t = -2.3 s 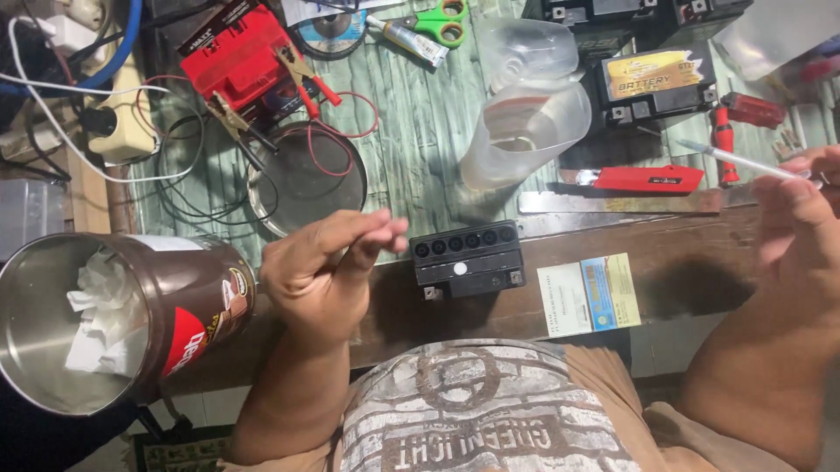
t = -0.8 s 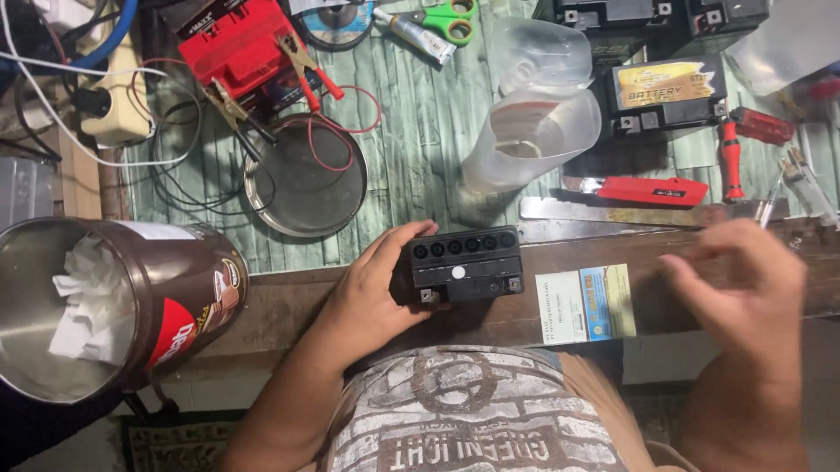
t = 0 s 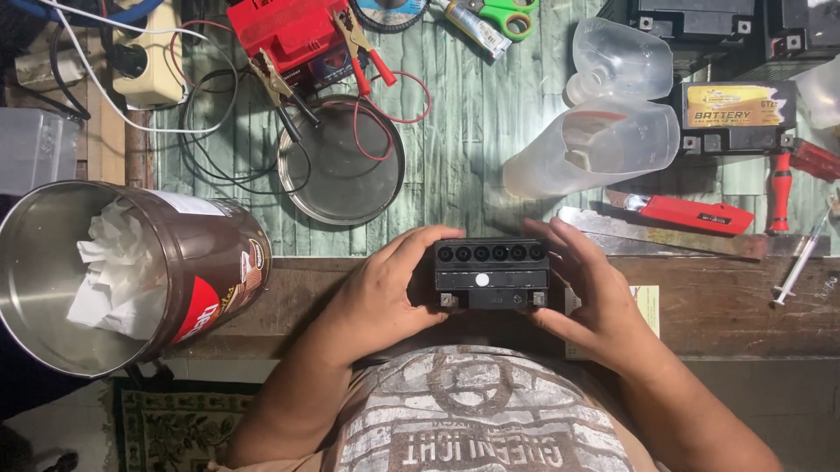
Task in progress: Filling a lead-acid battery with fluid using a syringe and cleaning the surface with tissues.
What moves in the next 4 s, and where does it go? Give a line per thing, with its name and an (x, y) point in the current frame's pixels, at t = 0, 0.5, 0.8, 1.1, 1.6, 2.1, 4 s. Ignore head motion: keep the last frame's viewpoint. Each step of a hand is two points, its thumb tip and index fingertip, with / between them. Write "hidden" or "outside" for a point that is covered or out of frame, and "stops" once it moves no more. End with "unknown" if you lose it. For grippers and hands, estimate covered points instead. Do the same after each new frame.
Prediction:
black battery with white dot and open cells: (490, 273) (475, 251) (455, 216) (465, 179) (478, 107) (491, 73) (478, 28)
left hand: (454, 310)/(459, 237) (462, 294)/(439, 223) (456, 255)/(410, 200) (465, 222)/(419, 155) (462, 174)/(431, 88) (476, 136)/(443, 41) (486, 245)/(471, 249)
right hand: (534, 309)/(550, 227) (515, 285)/(548, 229) (507, 298)/(521, 272) (503, 302)/(508, 273) (509, 307)/(511, 276) (514, 303)/(517, 284) (701, 63)/outside

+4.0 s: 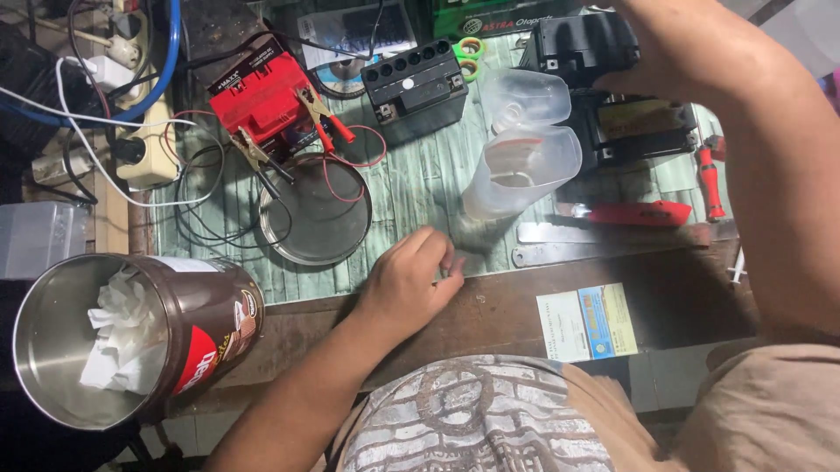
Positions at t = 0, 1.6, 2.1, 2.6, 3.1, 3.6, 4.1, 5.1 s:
black battery with capped cells: (584, 47) (669, 300) (498, 314) (481, 298) (475, 293) (472, 283) stops
flat black battery cover: (584, 31) (676, 276) (488, 298) (475, 284) (470, 278) (468, 268) stops
red utility knife: (627, 212) (627, 212) (627, 212) (627, 212) (627, 212) (627, 212) (616, 208) (587, 291)
left hand: (454, 263)/(440, 268) (502, 337)/(483, 288) (484, 352)/(470, 274) (462, 337)/(449, 264) (456, 332)/(450, 258) (449, 324)/(443, 252) (451, 321)/(444, 245) (462, 323)/(447, 256)
right hand: (609, 85)/outside (652, 357)/(655, 253) (502, 347)/(497, 263) (486, 334)/(488, 261) (480, 322)/(477, 258) (514, 308)/(517, 244) (624, 230)/(614, 198) (625, 339)/(576, 282)

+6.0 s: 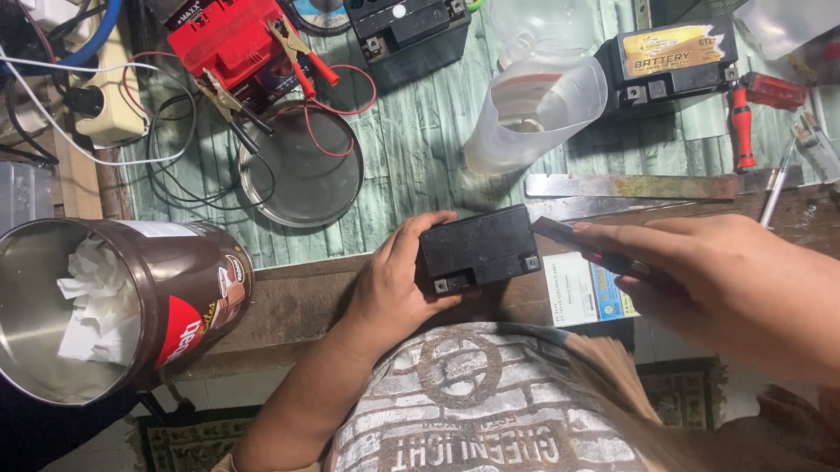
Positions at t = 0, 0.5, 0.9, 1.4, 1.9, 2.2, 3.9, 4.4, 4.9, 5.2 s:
black battery with capped cells: (479, 250) (482, 250) (484, 249) (479, 249) (479, 249) (479, 249) (479, 249) (479, 249) (479, 249) (378, 268)
flat black battery cover: (476, 236) (479, 235) (482, 241) (428, 206) (408, 190) (419, 186) (414, 205) stops
red utility knife: (597, 246) (609, 249) (604, 249) (631, 187) (608, 180) (607, 188) (624, 190) stops
white tissue: hidden hidden hidden hidden hidden hidden hidden hidden (785, 218) (455, 260)
left hand: (472, 293)/(446, 218) (479, 300)/(450, 212) (474, 264)/(460, 224) (394, 223)/(396, 210) (371, 206)/(375, 180) (389, 208)/(388, 195) (361, 249)/(353, 269) (363, 241)/(359, 256) (375, 238)/(373, 253) (411, 275)/(395, 243)
right hand: (627, 286)/(578, 226) (624, 275)/(580, 230) (612, 272)/(576, 226) (640, 221)/(648, 172) (624, 203)/(614, 163) (614, 204)/(611, 169) (839, 120)/outside unknown

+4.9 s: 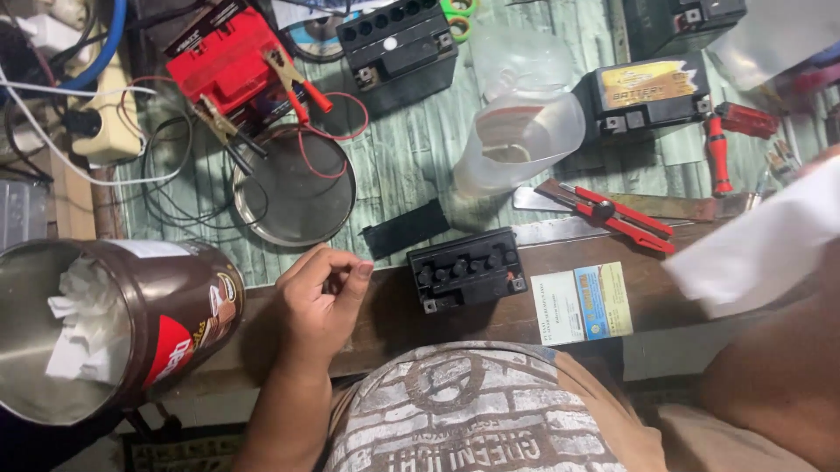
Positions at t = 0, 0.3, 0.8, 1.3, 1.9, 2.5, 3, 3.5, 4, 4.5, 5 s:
black battery with capped cells: (466, 270) (369, 292) (455, 274) (470, 275) stops
white tissue: (759, 245) (443, 287) (412, 314) (418, 308) (403, 291) (416, 287) (416, 284) (411, 267) (414, 268) (419, 277) (420, 286)
left hand: (365, 264)/(364, 278) (400, 299)/(385, 267) (411, 307)/(430, 297) (415, 311)/(425, 290) (411, 322)/(406, 278) (414, 303)/(415, 291) (401, 342)/(419, 309) (399, 289)/(404, 308) (411, 328)/(413, 306) (411, 301)/(417, 308) (411, 307)/(418, 303)
right hand: (794, 195)/(782, 178) (548, 269)/(526, 270) (470, 329)/(439, 288) (476, 310)/(501, 206) (476, 312)/(495, 211) (476, 310)/(492, 210) (473, 310)/(490, 212) stops

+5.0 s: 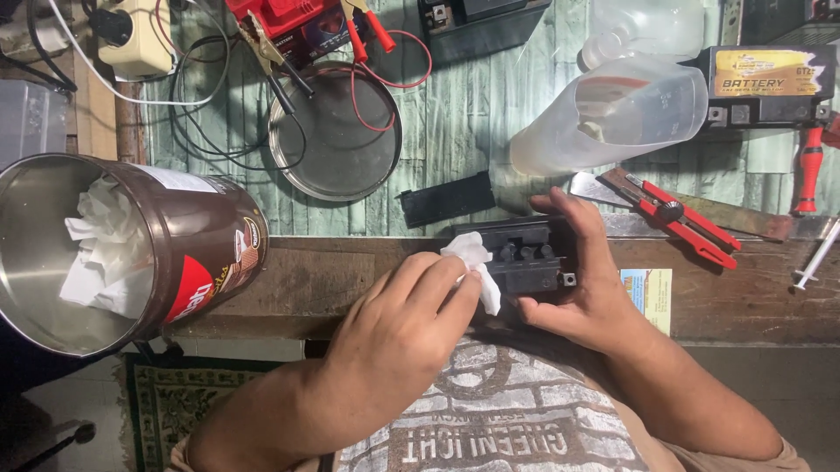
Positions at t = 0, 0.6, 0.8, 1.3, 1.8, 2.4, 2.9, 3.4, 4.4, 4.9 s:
small syringe: (819, 253) (819, 253) (819, 253) (819, 253) (819, 253) (819, 253) (819, 253) (830, 249) outside (821, 248)
white tissue: (474, 264) (474, 265) (471, 269) (481, 279) (471, 267) (386, 250) (360, 256) (11, 242) (61, 229) (61, 229)
left hand: (461, 285)/(470, 282) (458, 283)/(462, 278) (457, 280)/(458, 289) (474, 277)/(471, 266) (473, 273)/(470, 271) (391, 242)/(376, 238) (353, 262)/(337, 257) (47, 289)/outside (414, 249)/(407, 241) (477, 323)/(448, 219)
right hand: (517, 297)/(553, 195) (516, 296)/(552, 195) (517, 297)/(553, 195) (517, 296)/(554, 195) (516, 295)/(555, 192) (520, 295)/(541, 208) (513, 297)/(540, 206) (510, 300)/(539, 209) outside (808, 269)/outside

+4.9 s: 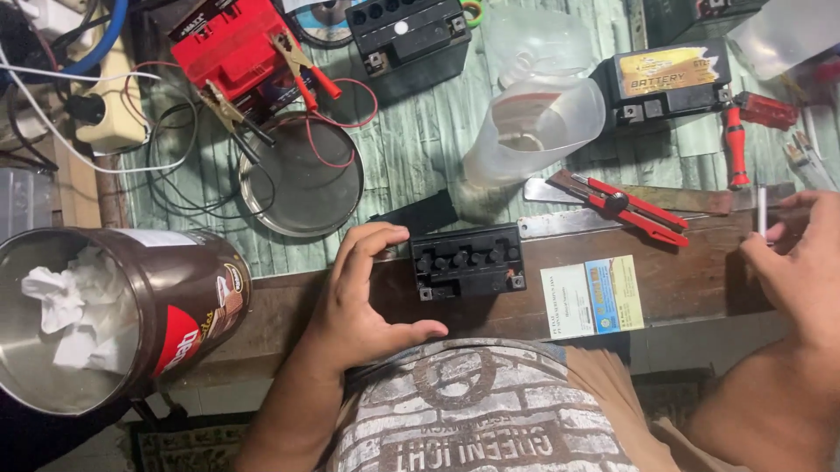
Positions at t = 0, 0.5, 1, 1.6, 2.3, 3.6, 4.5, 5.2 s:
small syringe: (761, 214) (755, 215) (756, 210) (754, 214) (752, 214) (715, 232) (422, 260) (401, 270)
left hand: (444, 329)/(403, 236) (404, 273)/(407, 258) (392, 281)/(404, 289) (392, 275)/(411, 280) (387, 253)/(385, 259) (329, 206)/(337, 198) (351, 190)/(368, 187) (357, 197)/(371, 194)
right hand: (754, 235)/(785, 204) (735, 231)/(769, 213) (739, 223)/(768, 217) (735, 233)/(765, 222) (736, 235)/(762, 223) (804, 225)/(787, 221) (476, 287)/(480, 269) (482, 310)/(460, 272)

